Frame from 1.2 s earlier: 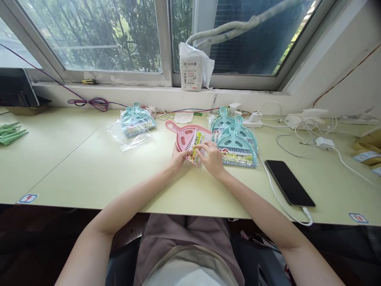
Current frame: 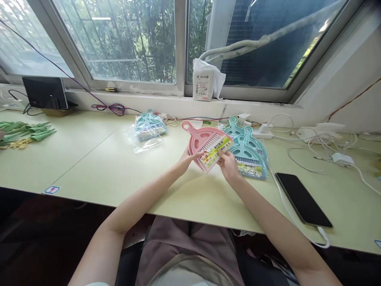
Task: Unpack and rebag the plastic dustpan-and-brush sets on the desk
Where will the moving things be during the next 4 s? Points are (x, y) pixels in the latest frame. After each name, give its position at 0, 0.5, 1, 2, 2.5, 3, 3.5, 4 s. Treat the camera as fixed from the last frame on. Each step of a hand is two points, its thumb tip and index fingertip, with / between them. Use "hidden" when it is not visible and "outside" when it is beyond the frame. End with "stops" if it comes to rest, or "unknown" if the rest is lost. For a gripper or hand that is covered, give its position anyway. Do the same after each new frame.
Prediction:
clear plastic bag: (143, 141) (147, 142) (178, 143) (174, 135) (189, 131) (200, 128) (207, 130) (211, 132)
left hand: (205, 152)/(203, 141) (163, 145)/(159, 136) (187, 154)/(189, 149) (177, 142)/(177, 144) (186, 145)/(189, 141) (189, 142)/(181, 130) (203, 150)/(206, 145) (199, 145)/(189, 135)

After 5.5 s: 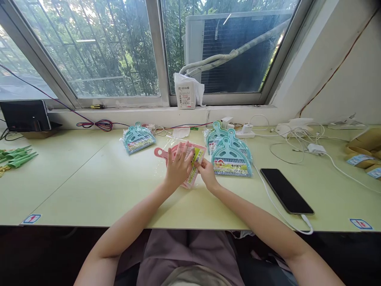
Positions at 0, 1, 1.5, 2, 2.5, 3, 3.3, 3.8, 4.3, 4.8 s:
pink dustpan-and-brush set: (184, 162) (192, 152) (199, 145) (196, 148) (196, 148) (194, 148) (175, 138) (184, 144) (186, 147) (191, 150)
colorful printed label card: (193, 166) (199, 159) (205, 154) (202, 156) (201, 157) (199, 157) (180, 146) (187, 152) (189, 155) (193, 158)
clear plastic bag: (182, 159) (189, 149) (197, 143) (195, 147) (195, 147) (193, 148) (175, 139) (184, 145) (186, 149) (190, 151)
left hand: (190, 163)/(195, 150) (194, 164)/(184, 148) (196, 160)/(199, 155) (193, 158)/(194, 154) (197, 164)/(195, 157) (195, 162)/(193, 157) (173, 151)/(173, 145) (177, 157)/(179, 154) (182, 160)/(184, 149) (184, 162)/(188, 152)
right hand: (193, 161)/(193, 159) (201, 156)/(201, 154) (208, 152)/(209, 151) (205, 154)/(206, 152) (205, 155)/(207, 153) (202, 155)/(203, 153) (203, 155)/(195, 151) (200, 153)/(198, 154) (201, 153)/(200, 155) (208, 149)/(202, 151)

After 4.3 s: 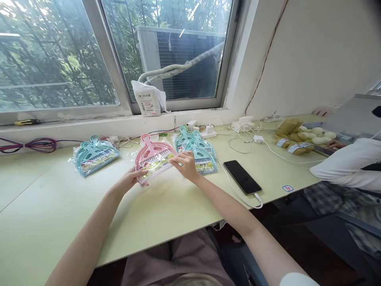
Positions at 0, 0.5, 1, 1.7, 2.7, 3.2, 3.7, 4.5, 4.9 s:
pink dustpan-and-brush set: (154, 157) (158, 159) (154, 159) (160, 158) (163, 151) (157, 152) (158, 153) stops
colorful printed label card: (157, 164) (162, 167) (157, 166) (163, 166) (164, 161) (158, 163) (159, 166) stops
clear plastic bag: (154, 159) (158, 161) (154, 161) (160, 160) (163, 153) (157, 153) (158, 155) stops
left hand: (150, 172)/(152, 160) (153, 174)/(157, 162) (147, 172)/(152, 164) (155, 173)/(158, 166) (154, 166)/(157, 163) (141, 163)/(138, 157) (138, 165)/(130, 159) (153, 166)/(138, 157) (144, 164)/(140, 161)
right hand: (169, 161)/(169, 162) (174, 156)/(170, 158) (170, 161)/(169, 163) (176, 157)/(177, 147) (176, 156)/(178, 153) (170, 160)/(170, 155) unknown

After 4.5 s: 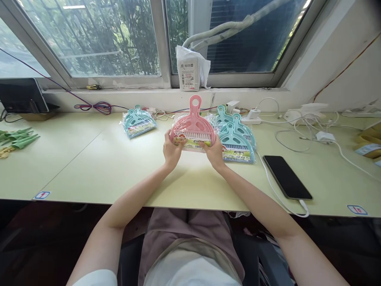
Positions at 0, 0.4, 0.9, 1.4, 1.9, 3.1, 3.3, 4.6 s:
pink dustpan-and-brush set: (193, 130) (193, 130) (194, 129) (193, 134) (195, 136) (194, 134) (194, 134) (180, 137)
colorful printed label card: (192, 143) (192, 143) (193, 142) (194, 145) (196, 148) (195, 145) (195, 144) (181, 142)
clear plastic bag: (193, 131) (193, 131) (194, 131) (193, 136) (195, 137) (194, 135) (194, 136) (180, 137)
left hand: (186, 139)/(173, 129) (178, 136)/(175, 132) (179, 136)/(174, 138) (191, 145)/(187, 137) (193, 145)/(188, 136) (188, 143)/(187, 136) (187, 141)/(187, 136) (174, 143)/(176, 138)
right hand: (199, 141)/(206, 137) (202, 139)/(203, 134) (207, 136)/(205, 129) (205, 138)/(205, 133) (197, 145)/(213, 128) (205, 143)/(204, 129) (206, 144)/(204, 129) (205, 142)/(198, 133)

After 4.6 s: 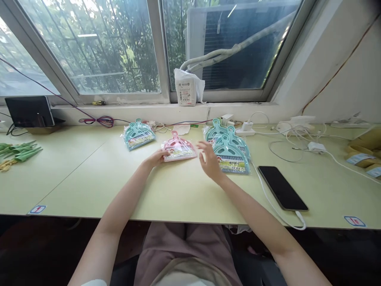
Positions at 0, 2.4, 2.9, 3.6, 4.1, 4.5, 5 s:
pink dustpan-and-brush set: (178, 149) hidden hidden (182, 136) stops
teal dustpan: (139, 135) (186, 146) (185, 148) (188, 152) (185, 150) (183, 151) (178, 145)
teal hand brush: (139, 135) (185, 144) (185, 146) (187, 151) (185, 149) (183, 151) (177, 144)
colorful printed label card: (141, 141) (186, 154) (186, 156) (185, 163) (182, 161) (180, 162) (177, 157)
clear plastic bag: (139, 137) (185, 146) (183, 149) (186, 153) (182, 152) (180, 152) (174, 145)
right hand: (201, 154)/(194, 146) (189, 165)/(183, 155) (188, 164)/(185, 156) (186, 165)/(186, 166) (186, 166)/(184, 165) (186, 167)/(187, 172) (188, 160)/(187, 162)

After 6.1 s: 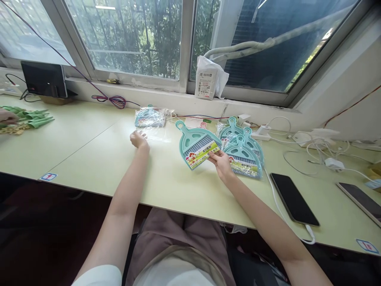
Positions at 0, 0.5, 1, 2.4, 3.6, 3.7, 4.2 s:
teal dustpan: (198, 145) (203, 142) hidden (208, 149) (174, 159) (172, 158) (169, 162)
teal hand brush: (198, 143) (203, 141) hidden (211, 149) (209, 172) stops
colorful printed label card: (202, 154) (207, 151) (203, 177) stops
left hand: (136, 133)/(137, 131) (191, 133)/(193, 133) unknown
right hand: (208, 151)/(211, 148) (211, 149)/(212, 148) (203, 162)/(201, 153) (210, 154)/(214, 153) (205, 161)/(211, 167) (205, 161)/(211, 167) (207, 160)/(210, 164)

